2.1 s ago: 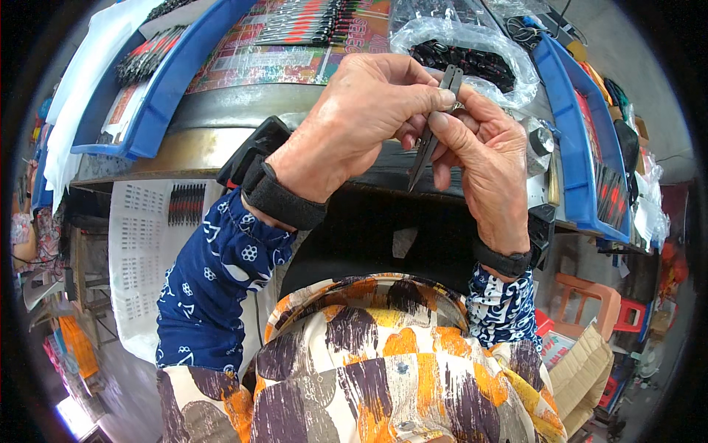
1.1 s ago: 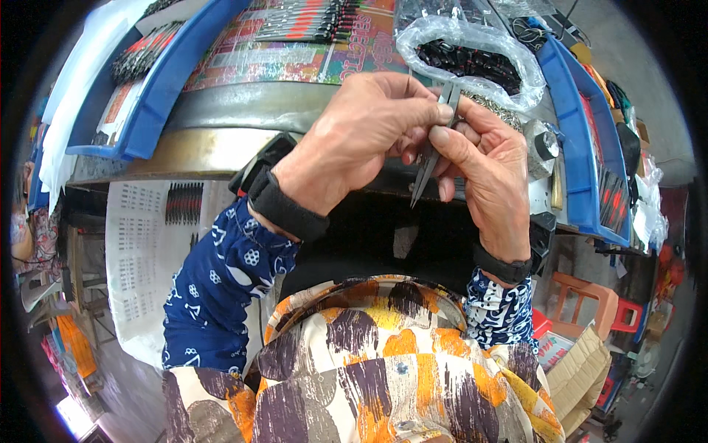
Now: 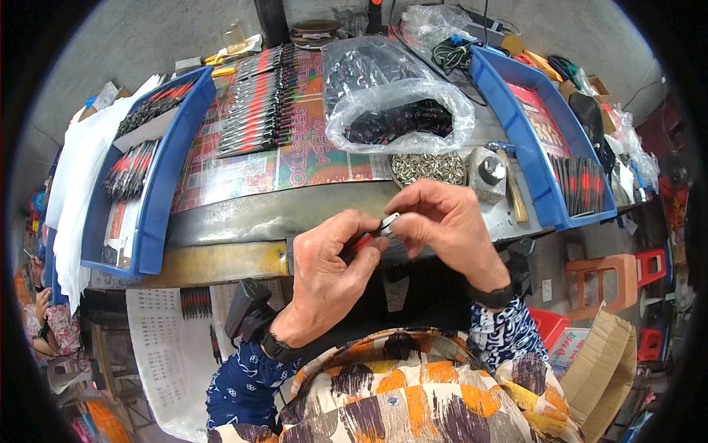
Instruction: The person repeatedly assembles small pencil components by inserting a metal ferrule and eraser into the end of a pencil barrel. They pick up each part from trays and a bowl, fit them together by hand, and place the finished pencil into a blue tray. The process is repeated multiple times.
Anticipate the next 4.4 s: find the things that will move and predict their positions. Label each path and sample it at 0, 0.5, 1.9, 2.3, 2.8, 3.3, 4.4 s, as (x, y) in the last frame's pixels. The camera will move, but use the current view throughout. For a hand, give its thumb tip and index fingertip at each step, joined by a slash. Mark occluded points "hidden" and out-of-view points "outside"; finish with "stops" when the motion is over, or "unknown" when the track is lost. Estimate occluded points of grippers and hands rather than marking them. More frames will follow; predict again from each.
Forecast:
grey and red metal compass legs: (372, 234) (347, 233) (371, 266) (387, 275) (388, 280) (391, 289) (378, 318)
black plastic compass head: hidden hidden (424, 240) (434, 254) (426, 261) (414, 276) (401, 308)
left hand: (379, 241)/(373, 231) (353, 236)/(348, 226) (375, 274)/(371, 257) (388, 281)/(387, 266) (387, 287)/(388, 271) (388, 297)/(391, 282) (385, 319)/(386, 304)
right hand: (391, 217)/(387, 212) (420, 114)/(418, 104) (418, 248)/(414, 226) (426, 262)/(426, 240) (426, 263)/(422, 248) (418, 274)/(409, 264) (404, 310)/(400, 298)

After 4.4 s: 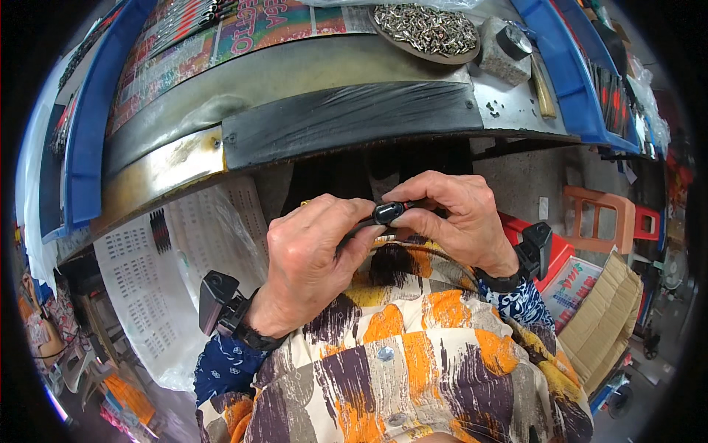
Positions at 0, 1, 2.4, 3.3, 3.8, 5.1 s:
grey and red metal compass legs: (360, 225) (357, 231) (362, 191) (336, 171) (350, 189) hidden
black plastic compass head: (392, 210) (384, 219) (403, 177) (375, 152) (381, 173) (381, 175)
small silver metal pin: hidden hidden hidden (438, 69) (394, 158) (384, 167)
left hand: (370, 227)/(371, 205) (368, 233)/(366, 215) (374, 196)/(375, 173) (349, 175)/(342, 153) (362, 195)/(358, 171) (363, 197)/(366, 170)
right hand: (396, 213)/(390, 196) (388, 226)/(388, 208) (439, 155)/(438, 128) (443, 67)/(451, 58) (402, 161)/(408, 145) (397, 166)/(397, 156)

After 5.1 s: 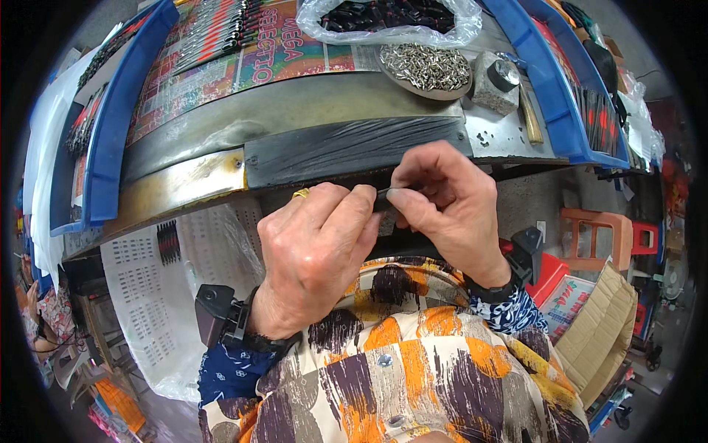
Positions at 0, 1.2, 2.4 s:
black plastic compass head: (382, 197) (387, 217) (378, 213)
small silver metal pin: (385, 190) (394, 214) hidden
left hand: (366, 217)/(369, 192) (365, 226)/(369, 210) (367, 227)/(368, 211)
right hand: (395, 189)/(396, 181) (394, 216)/(385, 207) (384, 203)/(381, 209)

